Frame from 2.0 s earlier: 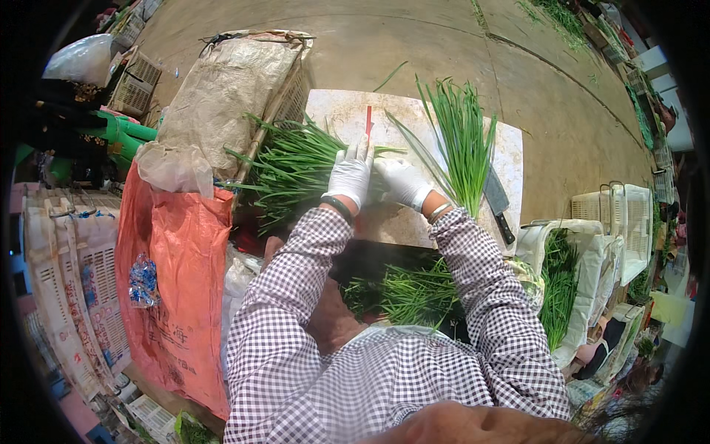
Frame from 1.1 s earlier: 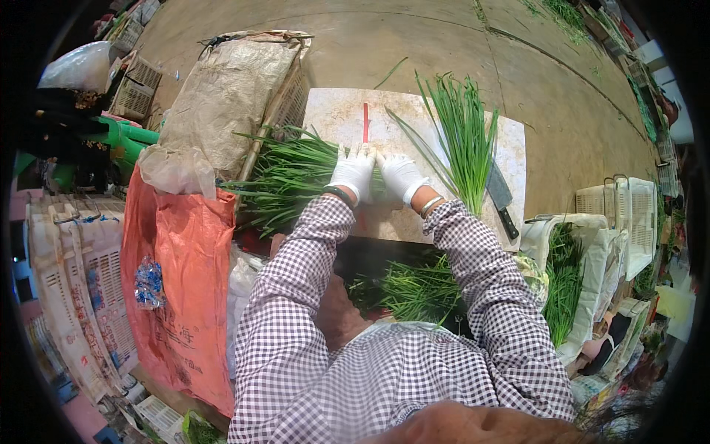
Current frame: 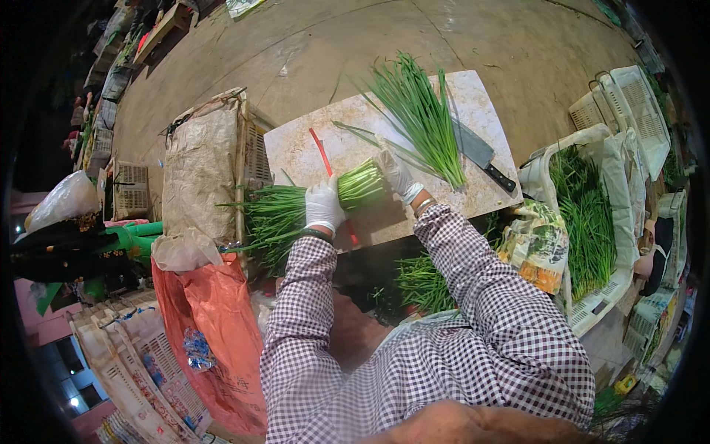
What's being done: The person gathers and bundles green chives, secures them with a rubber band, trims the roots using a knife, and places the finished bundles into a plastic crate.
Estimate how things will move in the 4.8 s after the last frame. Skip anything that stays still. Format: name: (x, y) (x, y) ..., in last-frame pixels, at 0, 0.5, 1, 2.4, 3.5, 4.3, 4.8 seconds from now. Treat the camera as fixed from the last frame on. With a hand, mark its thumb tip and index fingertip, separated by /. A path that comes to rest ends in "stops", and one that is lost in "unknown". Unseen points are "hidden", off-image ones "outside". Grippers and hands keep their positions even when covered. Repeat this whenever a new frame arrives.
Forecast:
right hand: (382, 153)/(376, 141) (369, 176)/(370, 170) (375, 179)/(376, 175) (372, 159)/(370, 153) (376, 173)/(378, 167) (367, 190)/(358, 170) (366, 235)/(364, 234)

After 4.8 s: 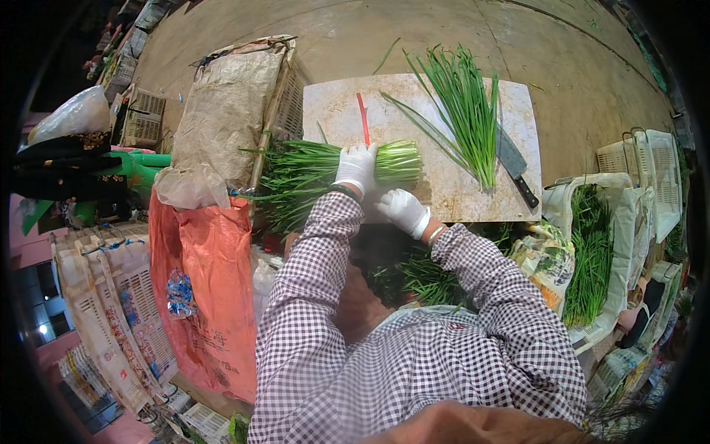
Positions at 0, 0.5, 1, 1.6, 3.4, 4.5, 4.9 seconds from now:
thick bunch of green chives: (330, 168) (324, 164) (326, 170) (331, 174) (308, 152) (329, 159) (332, 166)
red tie band: (366, 133) (366, 134) (367, 136) (377, 139) (370, 133) (374, 146) (376, 146)
left hand: (373, 181)/(372, 149) (370, 188)/(374, 143) (375, 176)/(371, 154) (374, 175)/(365, 154) (367, 124)/(364, 124) (369, 137)/(366, 139) (372, 151)/(371, 151)
right hand: (385, 211)/(385, 210) (378, 179)/(381, 177) (365, 119)/(373, 106) (379, 129)/(385, 128) (372, 134)/(376, 130) (381, 165)/(378, 154) (384, 170)/(383, 163)

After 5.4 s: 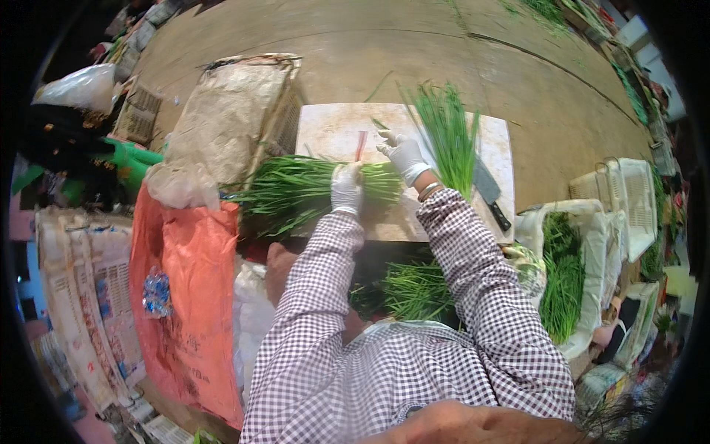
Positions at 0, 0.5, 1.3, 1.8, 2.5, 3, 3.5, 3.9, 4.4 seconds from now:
thick bunch of green chives: (321, 184) (320, 181) (322, 183) (316, 204) (315, 207) (308, 209) (313, 195) (309, 178) (309, 176)
thin bunch of green chives: (447, 139) (448, 143) (459, 98) (288, 167) (308, 174) (310, 177) (305, 178) hidden hidden
left hand: (361, 171)/(365, 163) (357, 172)/(359, 165) (359, 172)/(362, 162) (364, 173)/(363, 164) (364, 175)/(359, 168) (349, 195)/(349, 197) (368, 185)/(364, 183) (360, 174)/(361, 166) (360, 173)/(364, 157)
right hand: (382, 145)/(385, 137) (450, 193)/(474, 179) (472, 119)/(476, 117) (366, 170)/(362, 150) (374, 189)/(368, 159) (374, 188)/(369, 160) (372, 188)/(369, 163) (381, 183)/(374, 154) (369, 178)/(376, 175)

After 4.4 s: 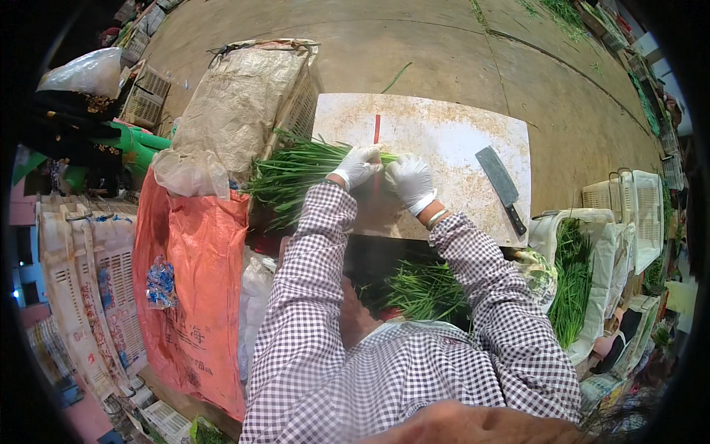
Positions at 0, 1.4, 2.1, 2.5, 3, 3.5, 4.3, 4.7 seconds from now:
thick bunch of green chives: (326, 168) (329, 169) (336, 172) (330, 168) (324, 165) (326, 164) (324, 166) (309, 160)
red tie band: (376, 134) (376, 134) (376, 134) (376, 134) (376, 150) (375, 151) (371, 154) hidden
left hand: (379, 167)/(383, 150) (379, 187)/(376, 182) (375, 188)/(375, 182) (373, 173)/(370, 168) (372, 154)/(374, 150) (373, 150)/(372, 143) (370, 149)/(367, 149) (374, 135)/(371, 132)
right hand: (388, 173)/(396, 170) (391, 198)/(391, 159) (384, 183)/(382, 158) (384, 175)/(383, 156) (384, 164)/(384, 156) (383, 162)/(383, 158) (376, 137)/(380, 137) (376, 148)/(377, 148)

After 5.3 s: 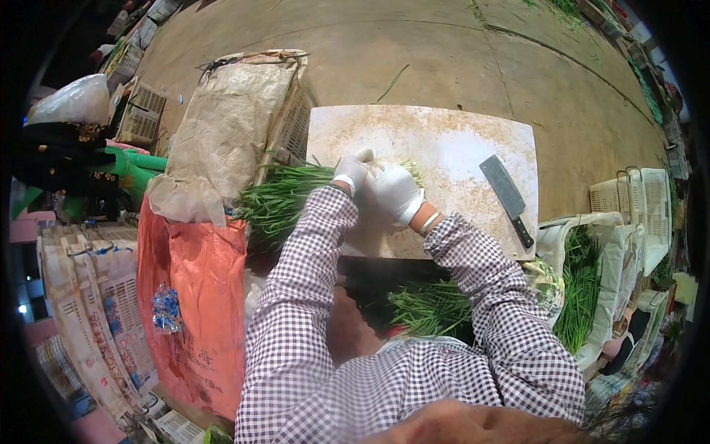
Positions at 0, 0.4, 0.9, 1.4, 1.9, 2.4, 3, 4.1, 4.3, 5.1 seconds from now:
thick bunch of green chives: (316, 183) (299, 185) (302, 192) (320, 200) (322, 199) (327, 199) (337, 198) (334, 216) stops
red tie band: hidden hidden hidden hidden (378, 197) (376, 224) hidden hidden hidden hidden
black-handled cleaver: (508, 199) (508, 199) (508, 199) (508, 199) (508, 199) (508, 199) (502, 196) (435, 238) (435, 235) (430, 213)
left hand: (378, 163)/(376, 162) (380, 175)/(377, 170) (380, 155)/(373, 147) (391, 203)/(377, 206) (381, 201)/(378, 205) (376, 188)/(368, 181) (390, 212)/(391, 182) (399, 210)/(386, 187) (402, 210)/(389, 190) (388, 223)/(382, 175)
right hand: (373, 183)/(375, 180) (368, 207)/(368, 202) (364, 200)/(364, 195) (362, 188)/(371, 191) (374, 183)/(376, 178) (388, 241)/(385, 235) (505, 214)/(509, 206) (434, 254)/(436, 249) (435, 255)/(435, 249) (439, 232)/(435, 232)

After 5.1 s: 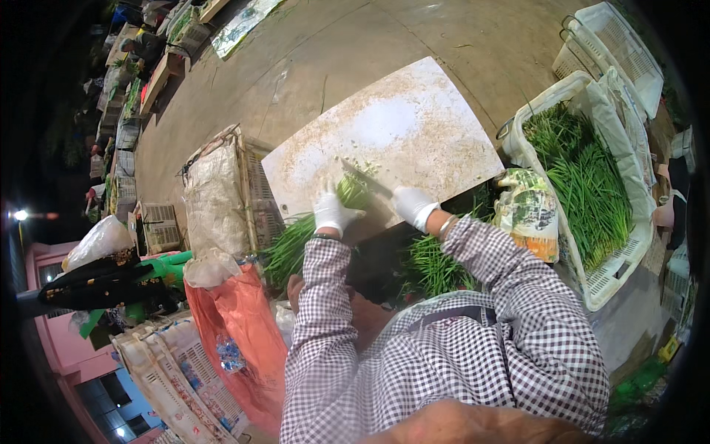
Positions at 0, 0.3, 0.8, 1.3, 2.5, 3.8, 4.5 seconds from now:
thick bunch of green chives: (312, 228) (308, 230) (286, 280) (315, 356) (443, 404) (425, 428) hidden
red tie band: hidden (338, 214) (322, 260) (295, 341) (439, 425) (423, 442) hidden
black-handled cleaver: (377, 186) (369, 140) (389, 188) (396, 171) stops
left hand: (356, 211)/(329, 178) (348, 223)/(326, 196) (293, 288)/(279, 251) (296, 359)/(266, 334) (428, 417)/(432, 404) (387, 409)/(392, 408) (381, 379)/(364, 374)
right hand: (396, 197)/(397, 198) (389, 151)/(388, 150) (419, 178)/(404, 170) (383, 267)/(344, 254) (337, 309)/(326, 306) (337, 236)/(331, 227) (516, 125)/(514, 127)

